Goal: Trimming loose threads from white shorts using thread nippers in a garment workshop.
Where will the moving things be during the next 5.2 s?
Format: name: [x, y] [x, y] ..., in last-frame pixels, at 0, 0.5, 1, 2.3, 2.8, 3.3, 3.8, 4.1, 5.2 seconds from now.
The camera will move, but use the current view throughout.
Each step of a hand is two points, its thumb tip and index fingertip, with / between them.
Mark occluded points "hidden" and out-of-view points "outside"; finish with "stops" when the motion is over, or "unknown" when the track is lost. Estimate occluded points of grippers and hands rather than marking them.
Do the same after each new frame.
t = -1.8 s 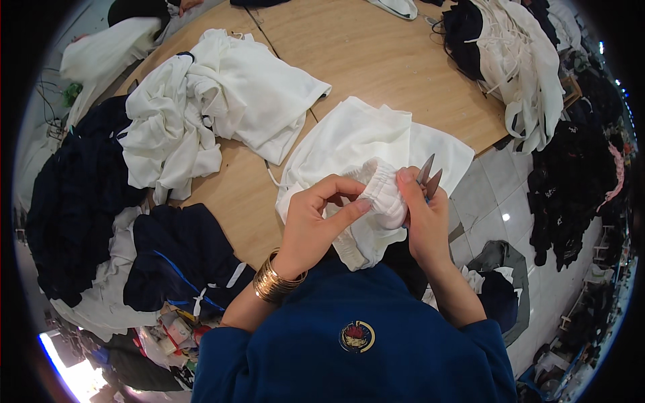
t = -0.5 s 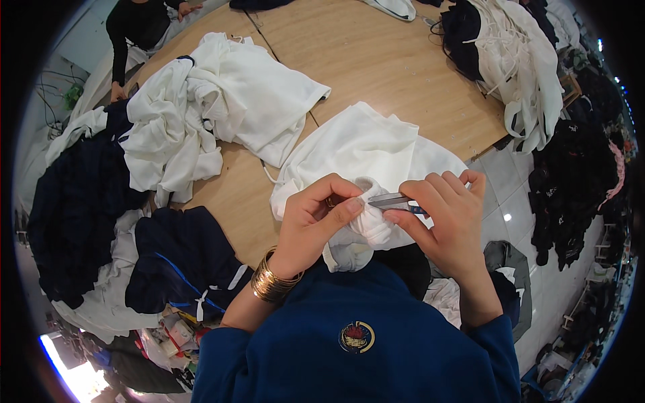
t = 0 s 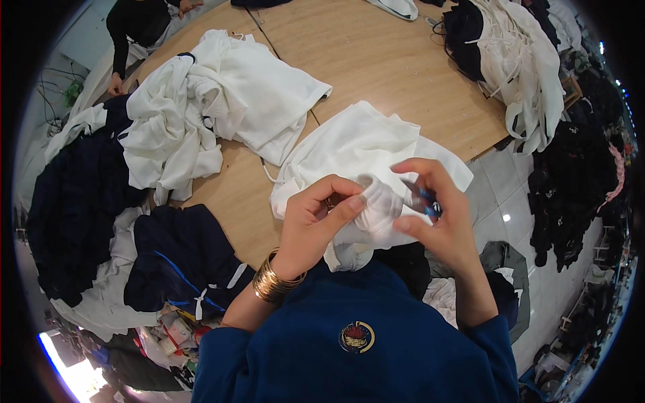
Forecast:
white drawstring shorts with navy trim: [365, 163] [378, 183] [371, 192] [362, 176] [357, 186] [381, 190] [361, 194] [362, 196] [321, 149]
blue-handled thread nippers: [423, 200] [487, 169] [494, 159] hidden [515, 149] [498, 135] [553, 143] [553, 140] [423, 220]
left hand: [361, 202]/[364, 195] [346, 203]/[351, 177] [280, 202]/[297, 189] [211, 148]/[229, 141] [259, 160]/[277, 159] [303, 181]/[317, 160] [224, 196]/[243, 183] [228, 192]/[252, 180] [247, 210]/[247, 199]
right hand: [387, 218]/[400, 182] [442, 176]/[440, 153] [479, 150]/[463, 136] [524, 125]/[519, 127] [494, 137]/[494, 127] [464, 136]/[466, 128] [539, 135]/[523, 123] [538, 135]/[524, 122] [411, 219]/[408, 210]

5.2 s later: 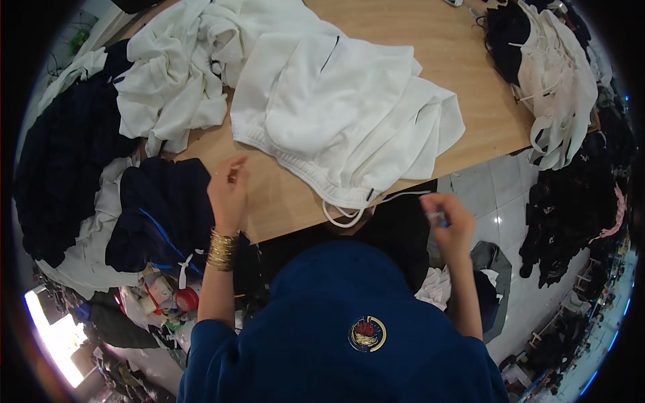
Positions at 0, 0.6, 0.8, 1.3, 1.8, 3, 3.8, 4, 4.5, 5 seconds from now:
white drawstring shorts with navy trim: [343, 116] [335, 115] [338, 113] [344, 120] [336, 151] [325, 134] [344, 129] [349, 129] [345, 124] [348, 123]
blue-handled thread nippers: [439, 214] [441, 197] [455, 188] [470, 159] [501, 174] [467, 138] [431, 188] [416, 204] [444, 193] [436, 179]
left hand: [246, 171]/[248, 158] [308, 188]/[316, 182] [316, 189]/[324, 183] [271, 177]/[276, 165] [180, 186]/[196, 151] [193, 162]/[193, 150] [331, 137]/[340, 121] [424, 163]/[433, 159] [428, 161]/[429, 158] [433, 158]/[428, 156]
right hand: [427, 210]/[426, 200] [435, 196]/[434, 184] [445, 186]/[448, 177] [461, 152]/[469, 147] [506, 150]/[502, 152] [454, 139]/[452, 137] [422, 187]/[429, 181] [415, 200]/[419, 188] [438, 194]/[448, 185] [433, 181]/[441, 185]

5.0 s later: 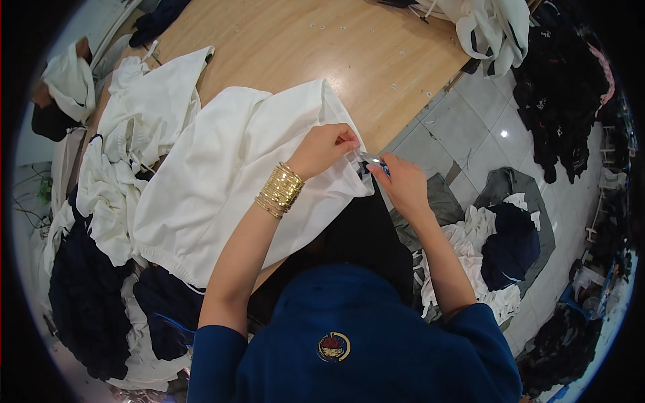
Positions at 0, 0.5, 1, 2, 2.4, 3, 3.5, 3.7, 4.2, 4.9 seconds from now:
white drawstring shorts with navy trim: [247, 171] [249, 171] [243, 176] [214, 204] [202, 214] [205, 214] stops
blue-handled thread nippers: [375, 162] [385, 158] [399, 148] [303, 171] [293, 165] [307, 172] [300, 187] [306, 163] [303, 176] [320, 186]
left hand: [356, 145]/[352, 144] [356, 139]/[354, 140] [320, 119]/[308, 104] [260, 147]/[263, 139] [250, 164]/[240, 135] [256, 171]/[244, 140] [264, 171]/[252, 144] [260, 173]/[249, 146] unknown
right hand: [371, 167]/[385, 164] [377, 162]/[391, 161] [383, 148]/[392, 146] [290, 170]/[287, 155] [287, 188]/[294, 165] [288, 189]/[294, 161] [296, 181]/[284, 174] [291, 178]/[297, 158] [297, 186]/[304, 166] [294, 193]/[296, 169]

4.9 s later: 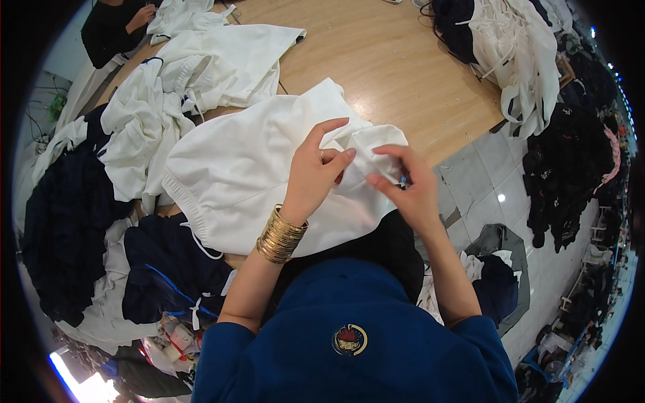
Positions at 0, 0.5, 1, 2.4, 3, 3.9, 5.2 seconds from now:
white drawstring shorts with navy trim: [277, 169] [276, 170] [277, 170] [282, 168] [281, 169] [294, 174] [262, 185]
blue-handled thread nippers: [399, 175] [381, 164] [385, 151] [373, 175] [401, 165] [362, 96] [325, 222]
left hand: [354, 153]/[348, 127] [350, 161]/[357, 147] [355, 163]/[354, 160] [351, 159]/[353, 162] [349, 161]/[347, 162] [297, 110]/[294, 104] [286, 169]/[302, 164]
right hand: [376, 174]/[382, 156] [371, 172]/[372, 160] [377, 157]/[388, 144] [369, 179]/[382, 178] [392, 164]/[403, 166] [355, 108]/[363, 109] [334, 203]/[313, 198]

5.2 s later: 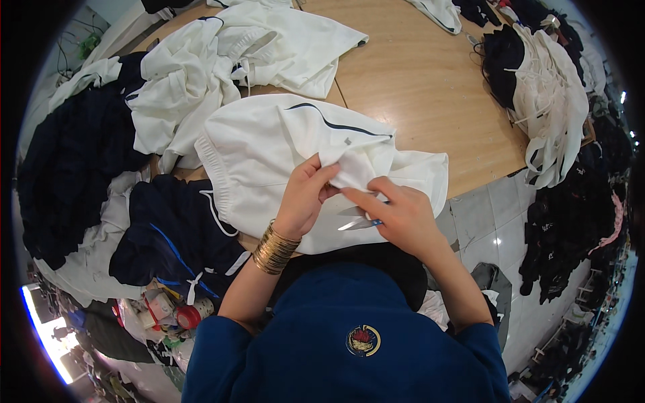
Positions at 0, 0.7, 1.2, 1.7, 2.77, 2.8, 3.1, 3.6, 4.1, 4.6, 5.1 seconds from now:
blue-handled thread nippers: [363, 222] [396, 194] [388, 195] [388, 195] [388, 195] [388, 195] [390, 195] [391, 193] [388, 194] [396, 186] [415, 191]
left hand: [336, 162]/[349, 161] [351, 182]/[353, 161] [357, 186]/[356, 161] [358, 187]/[354, 157] unknown
right hand: [373, 206]/[358, 196] [381, 203]/[391, 180] [378, 204]/[395, 190] [375, 201]/[394, 189] [376, 201]/[394, 190] [376, 201]/[394, 191] [379, 199]/[394, 191] [380, 198]/[395, 190] [378, 198]/[393, 191] [386, 188]/[380, 196] [386, 187]/[394, 184]

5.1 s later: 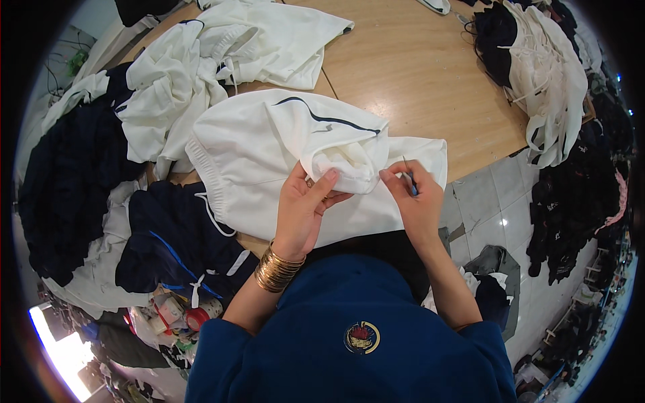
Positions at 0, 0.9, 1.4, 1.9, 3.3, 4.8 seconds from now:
white drawstring shorts with navy trim: [302, 163] [304, 164] [307, 164] [315, 166] [311, 176] [303, 174]
blue-handled thread nippers: [409, 178] [383, 181] [387, 184] [413, 148] [389, 116] [390, 189]
left hand: [331, 169]/[330, 150] [342, 174]/[346, 159] [339, 172]/[343, 158] [333, 154]/[330, 141] [322, 140]/[330, 146] [327, 196]/[339, 184]
right hand: [378, 176]/[387, 172] [373, 188]/[389, 180] [377, 186]/[391, 180] [406, 150]/[412, 135] [368, 118]/[371, 117] [373, 189]/[371, 160]

